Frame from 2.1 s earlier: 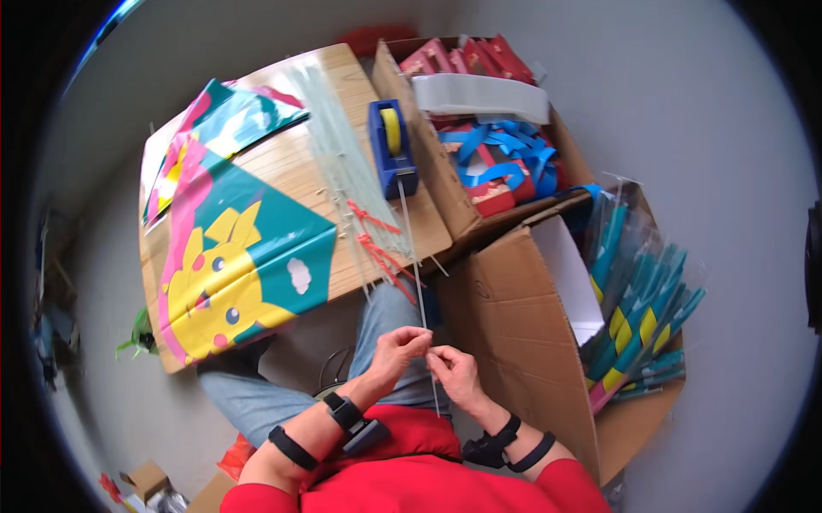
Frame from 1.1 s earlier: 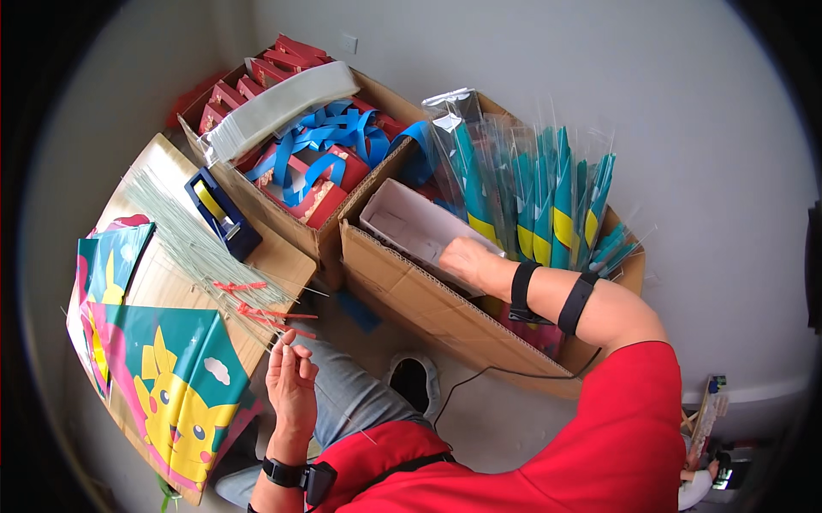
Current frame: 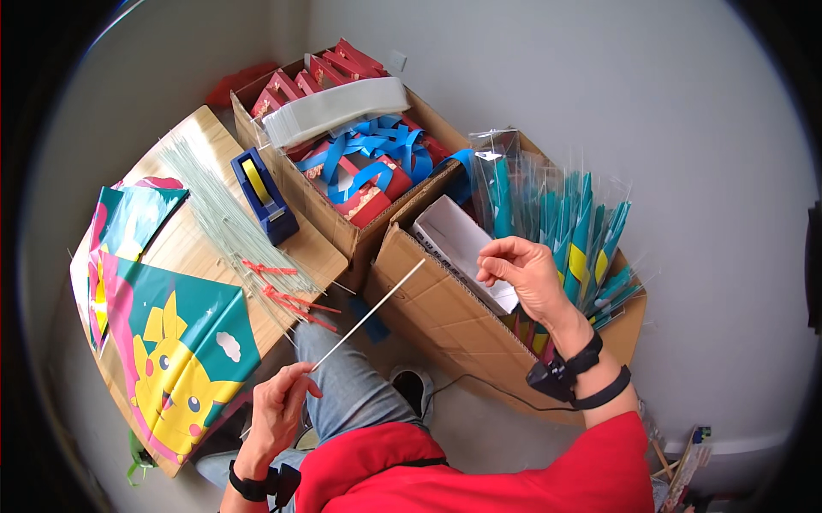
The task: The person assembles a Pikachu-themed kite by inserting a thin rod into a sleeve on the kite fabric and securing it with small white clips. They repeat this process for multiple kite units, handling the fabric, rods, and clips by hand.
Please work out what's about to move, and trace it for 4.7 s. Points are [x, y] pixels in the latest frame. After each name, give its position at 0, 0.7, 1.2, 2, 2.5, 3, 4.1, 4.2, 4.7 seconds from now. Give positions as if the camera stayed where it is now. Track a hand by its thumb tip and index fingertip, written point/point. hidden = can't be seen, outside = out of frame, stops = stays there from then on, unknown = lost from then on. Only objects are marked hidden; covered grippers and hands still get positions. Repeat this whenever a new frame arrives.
thin white rod: [331, 351] [296, 404] [266, 418] [222, 421] [189, 362] [202, 356] stops
small white clip: [480, 260] [386, 331] [351, 341] hidden hidden hidden hidden hidden hidden
left hand: [305, 380]/[316, 366] [254, 445]/[262, 425] [237, 454]/[241, 435] [231, 423]/[226, 411] [202, 375]/[186, 363] [211, 366]/[201, 355] [211, 350]/[205, 345] [210, 348]/[205, 345] [207, 354]/[200, 350]
right hand: [484, 263]/[482, 258] [397, 329]/[388, 324] [358, 337]/[352, 337] [265, 395]/[260, 390] [204, 351]/[198, 347] [217, 341]/[210, 334] [221, 328]/[220, 327] stops

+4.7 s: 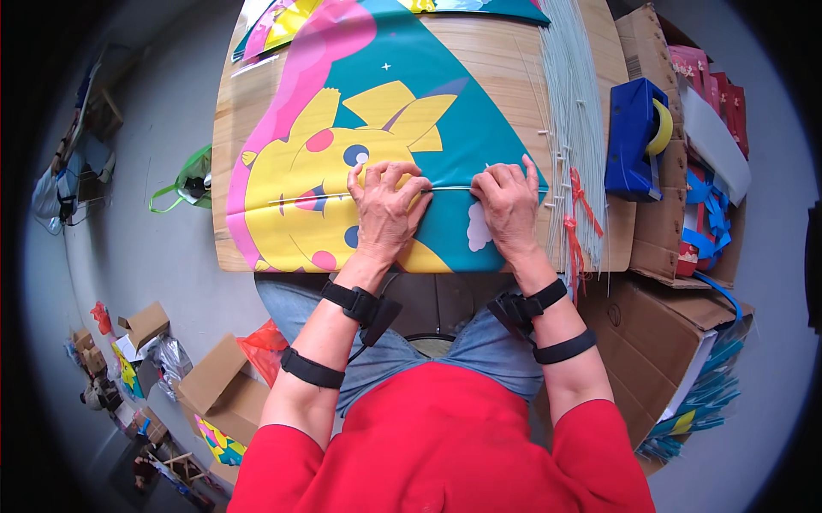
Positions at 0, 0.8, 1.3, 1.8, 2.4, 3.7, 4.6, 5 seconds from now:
left hand: [426, 194]/[424, 184] [405, 191]/[403, 184] [408, 193]/[406, 185] [404, 195]/[404, 186] [407, 194]/[407, 188] [407, 194]/[406, 189] [412, 194]/[408, 189] [404, 193]/[404, 188]

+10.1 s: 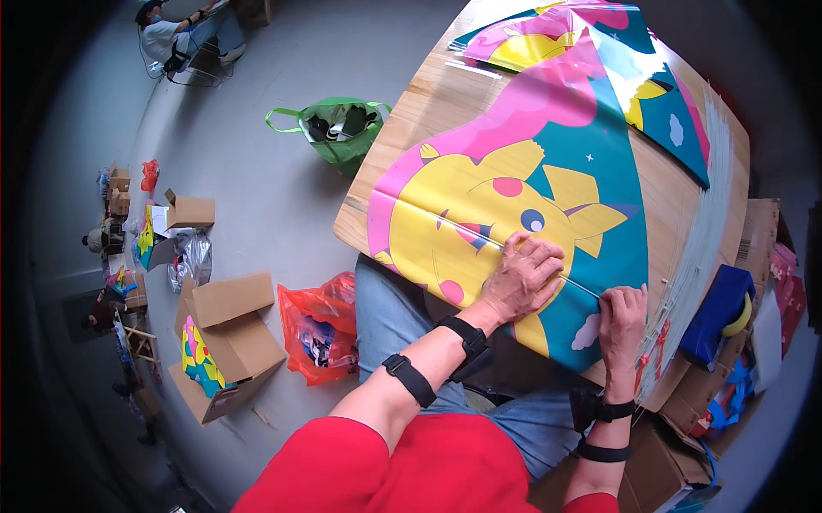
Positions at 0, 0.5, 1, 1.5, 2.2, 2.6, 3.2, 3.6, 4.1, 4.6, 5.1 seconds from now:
thin white rod: [546, 269] [550, 270] [557, 273] [555, 271] [574, 283] stops
left hand: [558, 281]/[559, 270] [552, 282]/[558, 264] [549, 278]/[559, 261] [548, 280]/[560, 256] [518, 313]/[543, 276] [491, 397]/[506, 394] [510, 407]/[523, 407] [482, 401]/[492, 400] [486, 401]/[496, 395] [575, 386]/[576, 373] [599, 378]/[606, 369]
right hand: [608, 298]/[609, 299] [605, 304]/[610, 300] [595, 362]/[604, 364] [590, 384]/[599, 385] [566, 402]/[573, 396] [570, 448]/[573, 449] outside [657, 394]/[657, 396] [623, 390]/[623, 392] [593, 368]/[600, 375] [618, 376]/[616, 377]

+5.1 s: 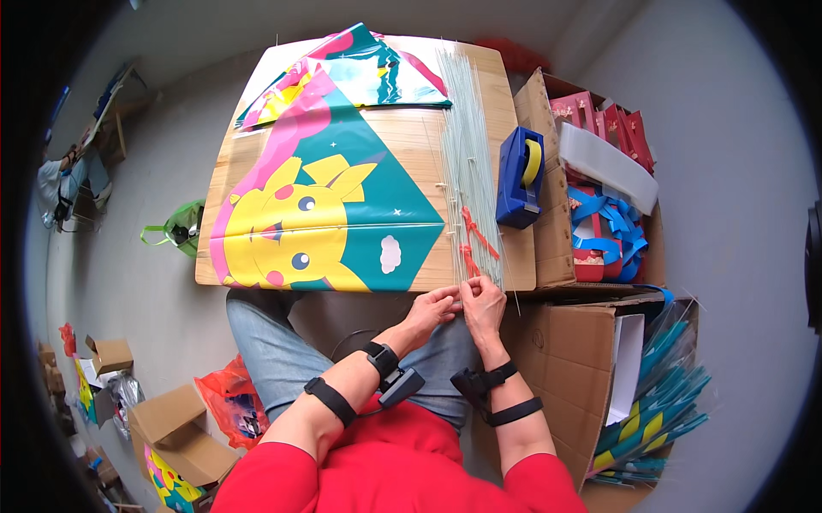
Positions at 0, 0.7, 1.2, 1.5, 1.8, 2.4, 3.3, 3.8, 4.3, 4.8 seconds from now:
left hand: [451, 296]/[459, 289] [467, 295]/[463, 283] [441, 292]/[437, 284] [443, 302]/[440, 296] [445, 323]/[447, 318] [444, 323]/[446, 320] [478, 297]/[479, 298] [463, 293]/[462, 291] stops
right hand: [466, 283]/[469, 287] [482, 280]/[481, 283] [478, 290]/[479, 292] [483, 296]/[486, 298] [484, 288]/[489, 292] [499, 287]/[498, 290] [478, 310]/[482, 309] [500, 306]/[503, 305] [503, 293]/[507, 295] [500, 292]/[504, 294]

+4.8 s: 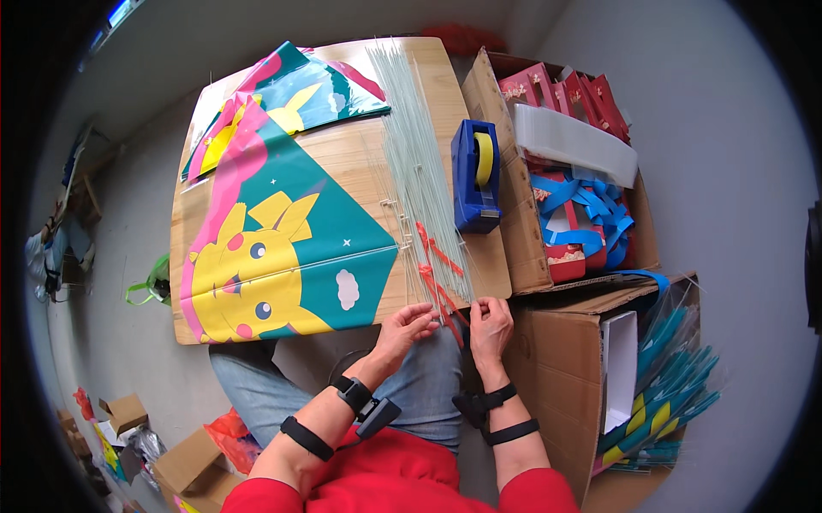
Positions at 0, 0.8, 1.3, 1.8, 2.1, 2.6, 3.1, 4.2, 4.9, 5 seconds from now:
thin white rod: [444, 224] [445, 215] [443, 195] [437, 161] [441, 160] [475, 125] [461, 377] [468, 332] [478, 350] [480, 352]
left hand: [428, 314]/[431, 305] [427, 257]/[448, 226] [414, 288]/[438, 254] [413, 298]/[437, 263] [413, 297]/[436, 265] [416, 265]/[420, 240] [451, 422]/[458, 418] [463, 395]/[465, 393] [481, 388]/[482, 386] [482, 387]/[482, 385]
right hand: [475, 303]/[479, 305] [493, 273]/[499, 272] [452, 203]/[451, 199] [443, 149]/[444, 153] [449, 146]/[447, 151] [475, 70]/[476, 73] [471, 314]/[470, 312] [487, 192]/[488, 198] [483, 436]/[486, 427] [481, 445]/[485, 436]

